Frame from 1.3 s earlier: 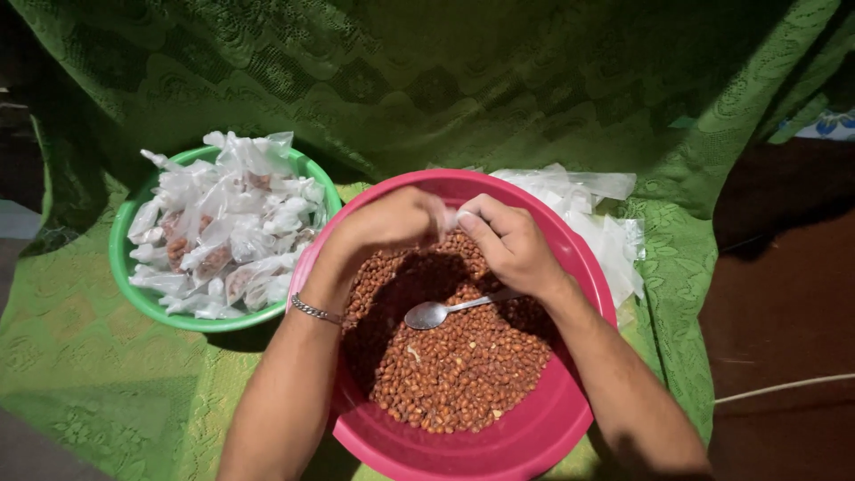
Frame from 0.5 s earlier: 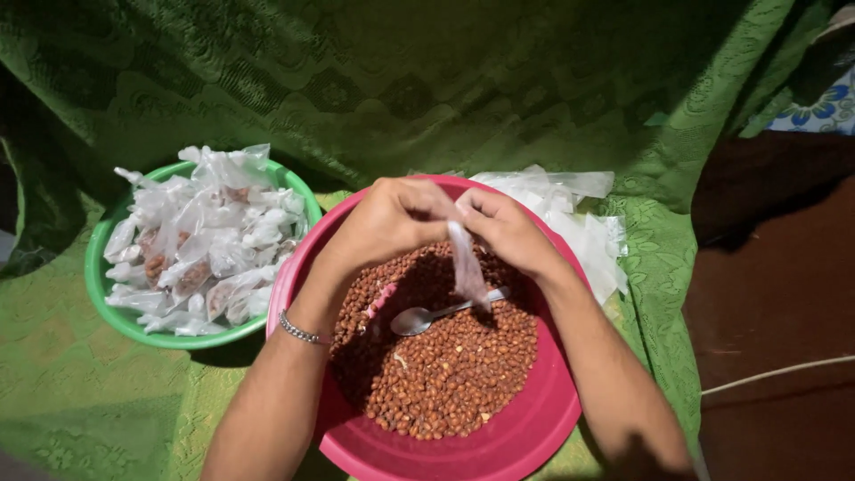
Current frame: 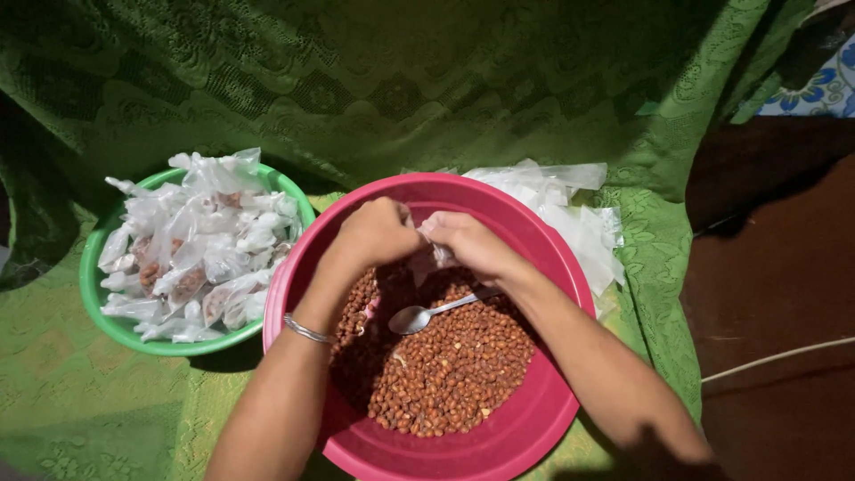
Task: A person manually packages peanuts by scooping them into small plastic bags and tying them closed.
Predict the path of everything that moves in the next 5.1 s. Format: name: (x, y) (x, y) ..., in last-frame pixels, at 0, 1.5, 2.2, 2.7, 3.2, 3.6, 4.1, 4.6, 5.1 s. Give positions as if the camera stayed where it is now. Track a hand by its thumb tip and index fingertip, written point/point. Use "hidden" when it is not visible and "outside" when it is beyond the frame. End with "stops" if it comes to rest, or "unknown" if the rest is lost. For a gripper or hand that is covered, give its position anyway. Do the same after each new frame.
small clear plastic bag: (427, 250) (424, 216) (443, 212) (447, 226) (441, 228) (430, 213) (256, 176) (183, 210) hidden
left hand: (420, 236)/(415, 242) (434, 211)/(433, 216) (431, 195)/(447, 190) (441, 215)/(454, 199) (434, 197)/(437, 185) (423, 188)/(420, 183) (227, 152)/(218, 141) (231, 238)/(237, 232) (484, 207)/(488, 173)
right hand: (429, 229)/(426, 239) (434, 218)/(430, 207) (447, 204)/(445, 209) (457, 208)/(451, 209) (440, 217)/(443, 219) (429, 235)/(435, 224) (427, 232)/(424, 219) (422, 235)/(416, 227) (426, 231)/(422, 220)

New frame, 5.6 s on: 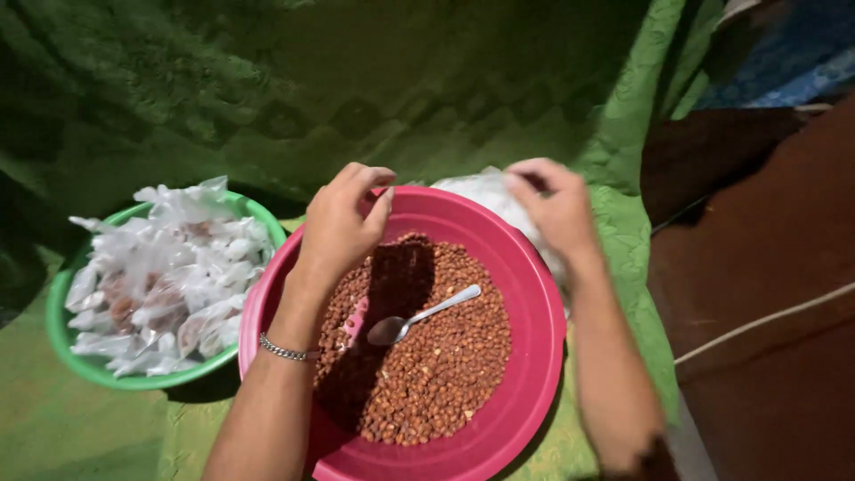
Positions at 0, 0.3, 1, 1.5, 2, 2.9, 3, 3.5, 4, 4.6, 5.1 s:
small clear plastic bag: hidden hidden (569, 243) (472, 188) (417, 183) (408, 195) (407, 195) (411, 202) (411, 204) (402, 202) (405, 200)
metal spoon: (421, 315) (421, 315) (421, 315) (421, 315) (421, 315) (421, 315) (421, 315) (421, 315) (421, 315) (410, 320) (399, 307)
left hand: (391, 197)/(395, 178) (416, 215)/(420, 195) (423, 221)/(426, 206) (434, 239)/(437, 177) (425, 202)/(421, 185) (400, 184)/(398, 189) (396, 180)/(396, 182) (406, 189)/(408, 186) (410, 192)/(410, 184) (394, 184)/(390, 183) (395, 184)/(389, 180)
right hand: (506, 182)/(506, 171) (591, 215)/(597, 216) (574, 247)/(574, 255) (491, 142)/(479, 128) (448, 174)/(441, 173) (419, 219)/(418, 217) (416, 221)/(415, 216) (414, 203)/(414, 200) (417, 202)/(418, 203) (426, 312)/(433, 295) (433, 301)/(436, 288)

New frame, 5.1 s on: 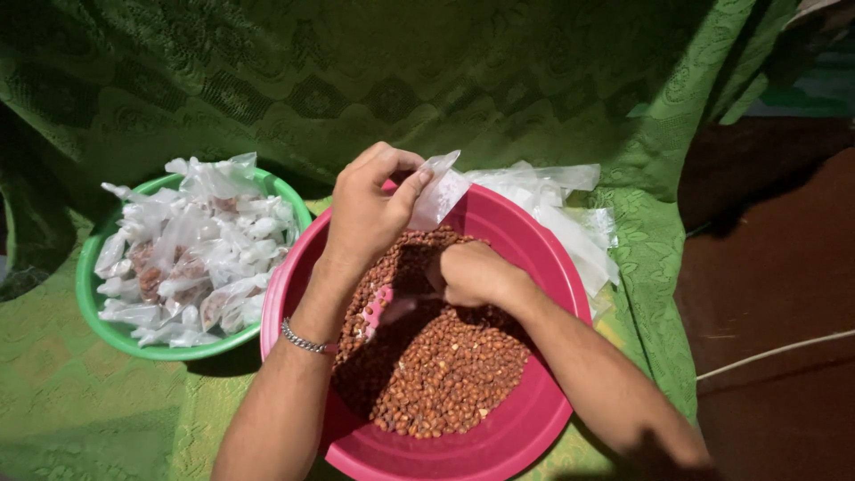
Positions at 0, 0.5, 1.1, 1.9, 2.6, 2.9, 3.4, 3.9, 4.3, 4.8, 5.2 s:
small clear plastic bag: (438, 191) (433, 187) (429, 188) (424, 188) (449, 207) (463, 238) (449, 286) (449, 289) (446, 287) (448, 283) (449, 276)
metal spoon: (419, 299) (434, 239) (434, 236) (393, 286) (462, 289) (552, 284) (559, 287) (549, 286) (547, 268) (545, 255) (548, 244)
left hand: (429, 174)/(424, 170) (428, 171)/(424, 169) (425, 168)/(421, 166) (423, 168)/(419, 165) (451, 211)/(449, 202) (480, 246)/(467, 240) (486, 283)/(484, 278) (491, 270)/(480, 274) (487, 259)/(482, 263) (482, 254)/(481, 257) (482, 242)/(478, 247)
right hand: (453, 295)/(457, 283) (454, 251)/(457, 248) (457, 247)/(455, 242) (396, 279)/(405, 279) (489, 296)/(493, 293) (582, 286)/(580, 295) (583, 285)/(591, 293) (568, 284)/(578, 276) (569, 264)/(581, 261) (568, 248)/(575, 227) (575, 242)/(585, 231)

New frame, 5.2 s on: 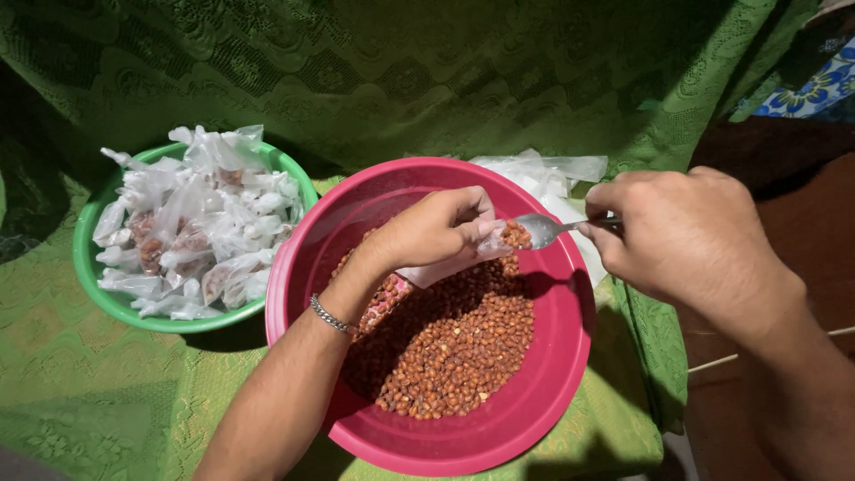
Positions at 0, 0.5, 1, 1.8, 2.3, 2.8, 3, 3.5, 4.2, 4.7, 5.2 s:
small clear plastic bag: (454, 259) (461, 248) (457, 214) (462, 206) (461, 207) (461, 208) (465, 214) (468, 217) (456, 207) (433, 175) (451, 188)
metal spoon: (565, 226) (566, 205) (594, 205) (445, 294) (434, 312) (514, 256) (565, 212) (569, 184) (572, 178) (435, 272) (446, 279)
left hand: (489, 226)/(485, 230) (490, 213)/(479, 219) (468, 175)/(466, 179) (469, 181)/(466, 179) (467, 183)/(464, 181) (468, 180)/(463, 184) (472, 186)/(469, 190) (478, 194)/(475, 194) (463, 179)/(463, 179) (429, 137)/(430, 133) (457, 162)/(455, 156)
right hand: (584, 229)/(594, 218) (601, 212)/(611, 210) (621, 208)/(637, 202) (459, 293)/(461, 284) (444, 313)/(445, 303) (545, 257)/(539, 265) (596, 217)/(601, 213) (594, 184)/(614, 177) (598, 180)/(617, 178) (450, 261)/(453, 256) (439, 221)/(435, 207)

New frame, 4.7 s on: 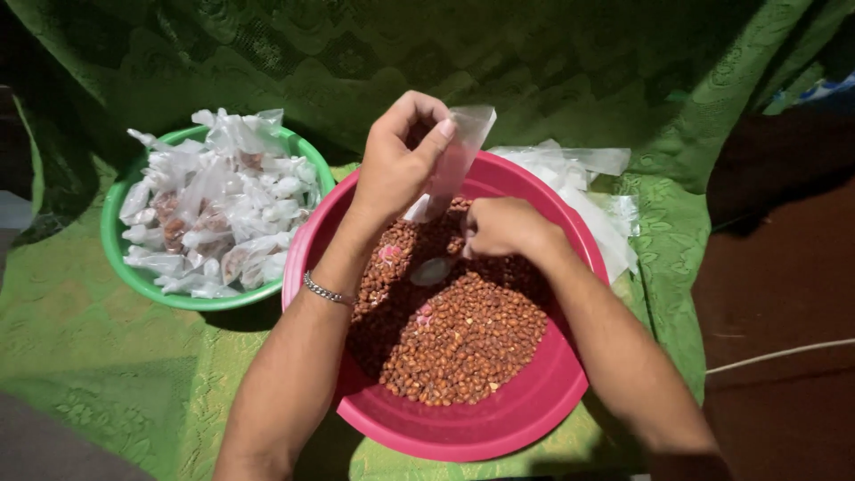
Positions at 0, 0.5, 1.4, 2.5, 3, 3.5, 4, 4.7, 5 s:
small clear plastic bag: (453, 162) (471, 176) (501, 170) (475, 186) (463, 195) (486, 177) (485, 222) (463, 196) (466, 163)
left hand: (451, 123)/(452, 118) (478, 149)/(477, 142) (494, 167)/(497, 191) (482, 189)/(468, 201) (450, 205)/(461, 216) (494, 177)/(496, 141) (497, 208)/(503, 194) (467, 204)/(452, 207) (463, 183)/(460, 185)
right hand: (466, 250)/(469, 246) (458, 209)/(453, 195) (520, 142)/(510, 146) (481, 205)/(463, 157) (476, 201)/(470, 208) (497, 166)/(491, 188) (492, 180)/(486, 192) (471, 194)/(470, 205) (478, 175)/(471, 189)

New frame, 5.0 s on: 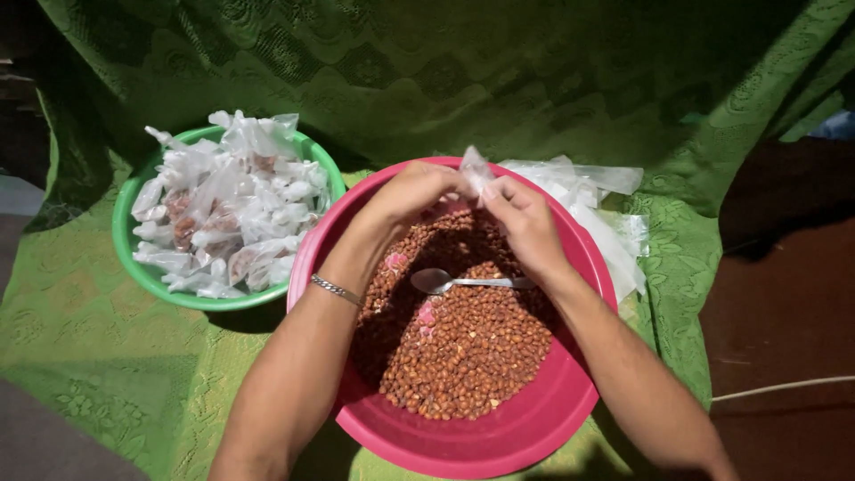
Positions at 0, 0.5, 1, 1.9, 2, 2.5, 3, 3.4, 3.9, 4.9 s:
small clear plastic bag: (474, 176) (492, 172) (470, 206) (491, 217) (492, 218) (496, 216) (457, 175) (284, 109) (273, 131) hidden
left hand: (471, 196)/(468, 198) (485, 182)/(487, 184) (482, 207)/(480, 211) (486, 207)/(500, 191) (488, 206)/(501, 193) (486, 192)/(490, 182) (452, 162)/(455, 159) (260, 101)/(253, 100) (312, 116)/(278, 105) (464, 209)/(469, 195)
right hand: (486, 189)/(478, 202) (470, 206)/(469, 211) (474, 204)/(474, 194) (498, 202)/(497, 208) (499, 203)/(498, 208) (497, 214)/(495, 214) (477, 215)/(478, 199) (473, 216)/(475, 221) (472, 220)/(470, 213) (553, 168)/(552, 163)

